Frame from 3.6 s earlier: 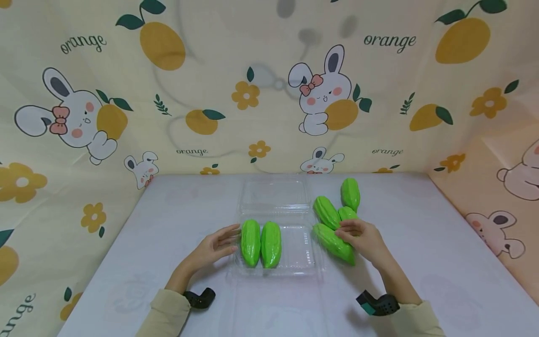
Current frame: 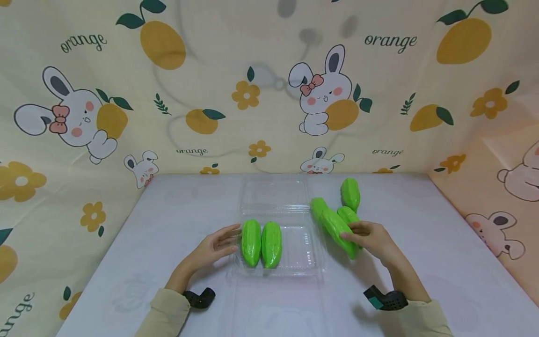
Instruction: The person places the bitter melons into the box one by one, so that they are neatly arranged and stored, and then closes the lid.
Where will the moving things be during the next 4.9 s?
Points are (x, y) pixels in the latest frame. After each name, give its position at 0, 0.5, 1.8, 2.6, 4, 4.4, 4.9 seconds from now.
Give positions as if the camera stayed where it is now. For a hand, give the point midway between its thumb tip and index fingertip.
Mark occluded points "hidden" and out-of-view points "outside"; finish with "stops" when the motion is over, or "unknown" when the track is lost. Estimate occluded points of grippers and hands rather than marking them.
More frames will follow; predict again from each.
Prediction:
green bitter melon: (339, 233) (336, 232) (323, 232) (313, 231) (296, 232) (291, 231) (288, 235)
right hand: (350, 231) (348, 228) (334, 228) (324, 229) (307, 227) (302, 227) (297, 231)

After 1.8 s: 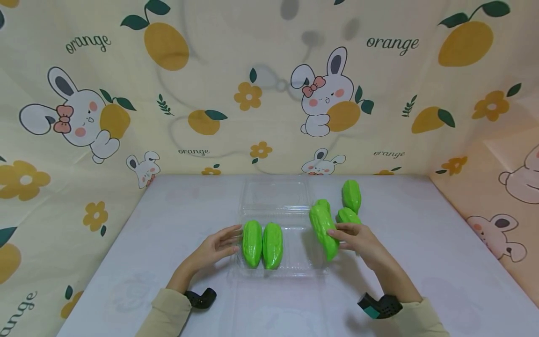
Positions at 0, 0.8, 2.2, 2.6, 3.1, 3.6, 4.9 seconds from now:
green bitter melon: (324, 233) (314, 232) (297, 232) (292, 232) (289, 236) (290, 239) (289, 245)
right hand: (336, 229) (325, 230) (308, 228) (303, 228) (298, 232) (299, 235) (299, 245)

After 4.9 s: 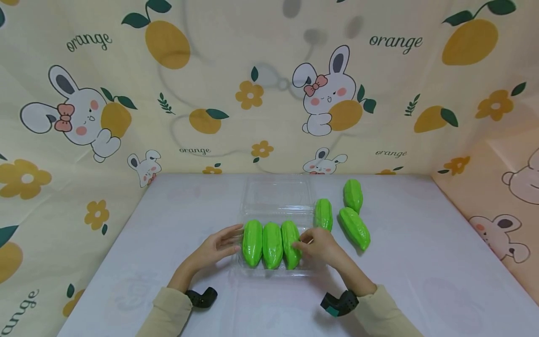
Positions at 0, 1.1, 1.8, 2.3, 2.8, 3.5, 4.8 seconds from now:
right hand: (300, 245) (320, 233) (341, 220) (356, 213) (367, 213) (366, 219) (361, 221)

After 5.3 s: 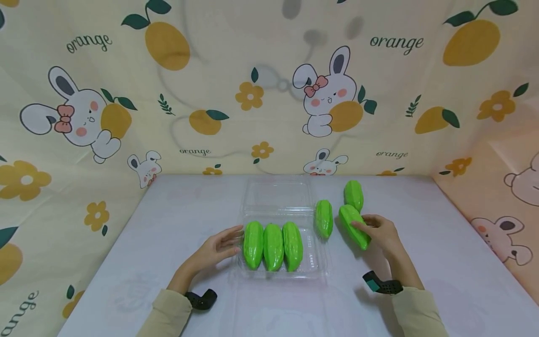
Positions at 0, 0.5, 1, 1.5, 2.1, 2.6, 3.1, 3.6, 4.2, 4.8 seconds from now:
green bitter melon: (355, 227) (352, 226) (347, 225) (341, 226) (333, 231) (325, 234) (319, 235) (315, 238) stops
right hand: (363, 219) (360, 218) (355, 217) (348, 217) (338, 223) (330, 226) (324, 228) (322, 231) (319, 235) (317, 227)

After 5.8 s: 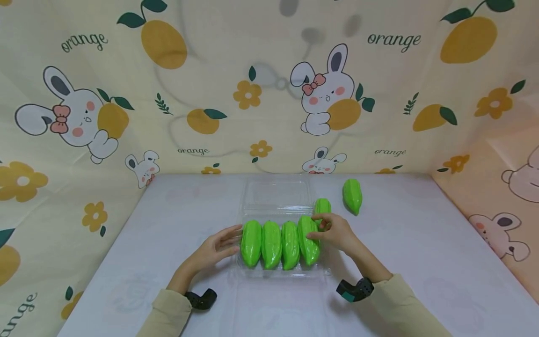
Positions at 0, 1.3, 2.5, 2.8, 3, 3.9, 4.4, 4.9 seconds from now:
green bitter melon: (323, 208) (323, 208) (321, 218) (321, 218) (322, 218) (325, 217) (329, 216) (332, 216)
right hand: (314, 227) (334, 212) (333, 210) (332, 211) (332, 211) (335, 209) (339, 207) (343, 207)

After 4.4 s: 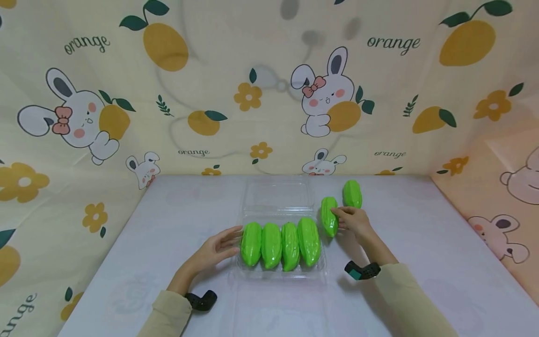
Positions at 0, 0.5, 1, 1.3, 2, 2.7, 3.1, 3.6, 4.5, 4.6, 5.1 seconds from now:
green bitter melon: (329, 217) (333, 217) (332, 218) (332, 220) (323, 226) (311, 232) (305, 236) (297, 240) (283, 240) stops
right hand: (339, 209) (343, 208) (343, 209) (343, 209) (334, 215) (322, 221) (317, 224) (308, 227) (293, 227) stops

